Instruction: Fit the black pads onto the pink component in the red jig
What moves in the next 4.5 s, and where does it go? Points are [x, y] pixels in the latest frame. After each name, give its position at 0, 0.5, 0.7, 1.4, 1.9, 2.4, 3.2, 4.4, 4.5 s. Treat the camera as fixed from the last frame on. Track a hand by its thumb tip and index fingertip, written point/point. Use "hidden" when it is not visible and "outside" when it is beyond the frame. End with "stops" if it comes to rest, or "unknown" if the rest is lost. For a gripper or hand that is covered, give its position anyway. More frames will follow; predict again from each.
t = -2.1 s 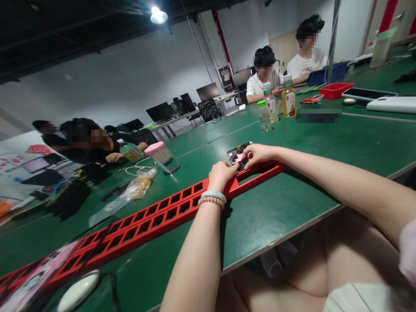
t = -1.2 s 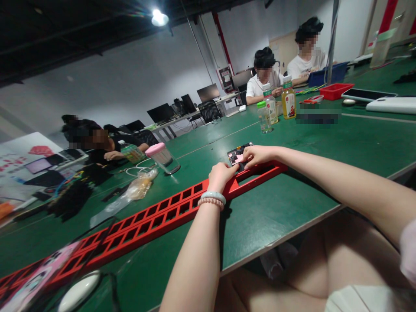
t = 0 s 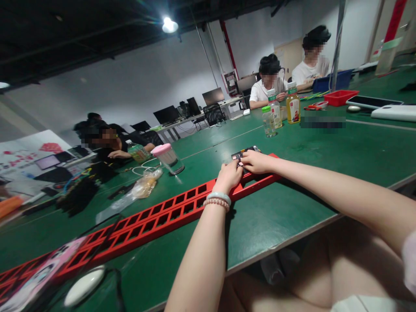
left hand: [241, 166]/[243, 163] [242, 166]/[242, 163] [242, 166]/[242, 164] [243, 165]/[244, 163] [243, 165]/[246, 165] [244, 165]/[247, 166] [243, 160]/[247, 155] [239, 156]/[244, 151] [241, 159]/[245, 152]
right hand: [243, 166]/[240, 168] [243, 167]/[239, 168] [243, 167]/[240, 168] [243, 166]/[240, 166] [245, 161]/[243, 162] [245, 161]/[242, 162] [247, 159]/[243, 146] [245, 156]/[242, 147] [246, 158]/[243, 150]

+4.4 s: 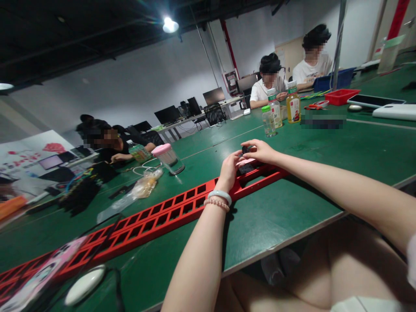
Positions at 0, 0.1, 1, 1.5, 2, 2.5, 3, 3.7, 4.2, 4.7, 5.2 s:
left hand: [238, 157]/[243, 151] [240, 159]/[244, 152] [251, 167]/[252, 162] [254, 170]/[254, 164] [256, 172]/[254, 164] [258, 173]/[254, 164] [257, 173]/[254, 166] [257, 174]/[254, 167] [258, 174]/[255, 166] stops
right hand: [244, 156]/[241, 147] [245, 158]/[242, 150] [254, 167]/[248, 161] [255, 170]/[249, 164] [255, 172]/[251, 165] stops

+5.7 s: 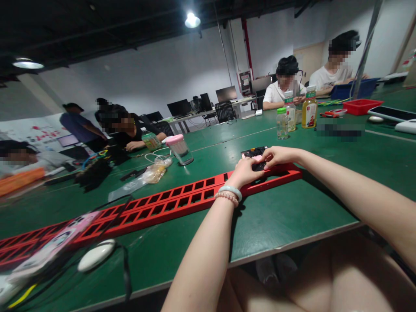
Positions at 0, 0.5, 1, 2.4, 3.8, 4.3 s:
right hand: [267, 170]/[258, 166] [267, 170]/[259, 166] [267, 169]/[259, 167] [261, 154]/[259, 155] [252, 157]/[246, 158] [251, 156]/[248, 160]

